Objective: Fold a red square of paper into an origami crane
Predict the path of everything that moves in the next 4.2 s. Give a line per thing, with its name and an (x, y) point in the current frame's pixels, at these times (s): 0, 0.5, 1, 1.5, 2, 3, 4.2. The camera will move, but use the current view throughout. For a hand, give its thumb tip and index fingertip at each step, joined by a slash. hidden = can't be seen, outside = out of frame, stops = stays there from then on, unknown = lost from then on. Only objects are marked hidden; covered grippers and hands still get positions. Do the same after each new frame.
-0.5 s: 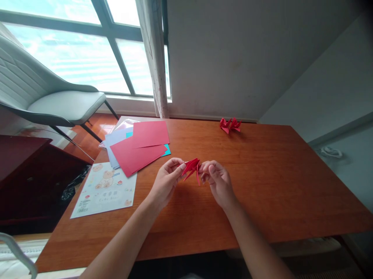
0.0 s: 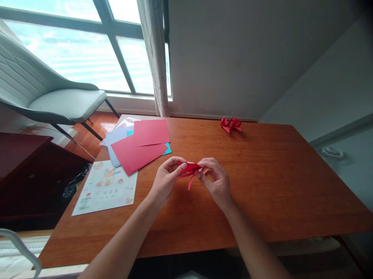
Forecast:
red origami crane: (192, 169) (191, 166) (188, 169) (189, 171) (190, 173) (192, 167) (201, 178)
left hand: (188, 164)/(186, 164) (167, 155)/(189, 156) (197, 175)/(195, 168) (198, 177)/(196, 169) (198, 179)/(199, 176) (197, 175)/(200, 173) (205, 184)/(202, 186)
right hand: (198, 174)/(198, 167) (202, 171)/(203, 169) (199, 177)/(200, 173) (198, 178)/(195, 172) (198, 179)/(195, 176) (198, 173)/(197, 172) (200, 170)/(201, 175)

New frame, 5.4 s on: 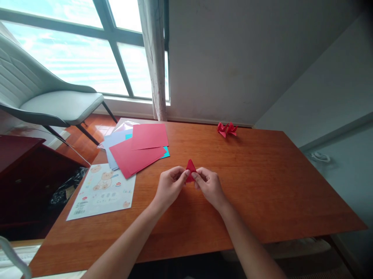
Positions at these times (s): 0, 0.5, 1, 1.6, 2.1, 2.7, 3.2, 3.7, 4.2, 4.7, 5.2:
red origami crane: (191, 170) (191, 169) (192, 174) (190, 173) (193, 170) (192, 174) (199, 177) (198, 178) (198, 181) stops
left hand: (192, 172)/(190, 180) (189, 169)/(192, 173) (192, 173)/(190, 173) (186, 174)/(189, 172) (190, 172)/(190, 173) (192, 177)/(191, 183) (195, 179)/(194, 185) (194, 181)/(193, 186) (193, 184)/(195, 184) (190, 185)/(193, 184) (188, 181)/(189, 182)
right hand: (192, 174)/(191, 180) (198, 169)/(195, 167) (198, 170)/(195, 167) (195, 177)/(190, 167) (198, 171)/(194, 172) (195, 172)/(192, 175) (205, 169)/(202, 177) (209, 171)/(209, 181) (211, 179)/(210, 188) (209, 180)/(209, 189) (210, 173)/(207, 183)

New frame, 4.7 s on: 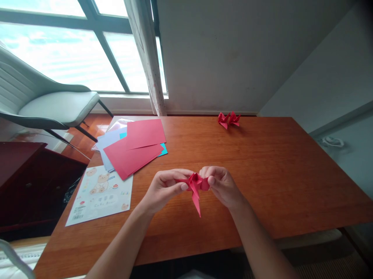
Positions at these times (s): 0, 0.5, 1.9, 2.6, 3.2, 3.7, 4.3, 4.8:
red origami crane: (196, 182) (193, 180) (193, 180) (199, 188) (201, 188) (204, 186) stops
left hand: (188, 186)/(190, 185) (184, 182)/(186, 182) (186, 180)/(185, 182) (193, 193)/(193, 194) (197, 193)/(199, 197) (203, 201)/(206, 201) stops
right hand: (208, 180)/(209, 188) (209, 172)/(207, 182) (199, 170)/(197, 178) (194, 181)/(186, 182) (193, 177)/(187, 174) (203, 167)/(202, 165) (201, 171)/(199, 166) (195, 174)/(194, 173)

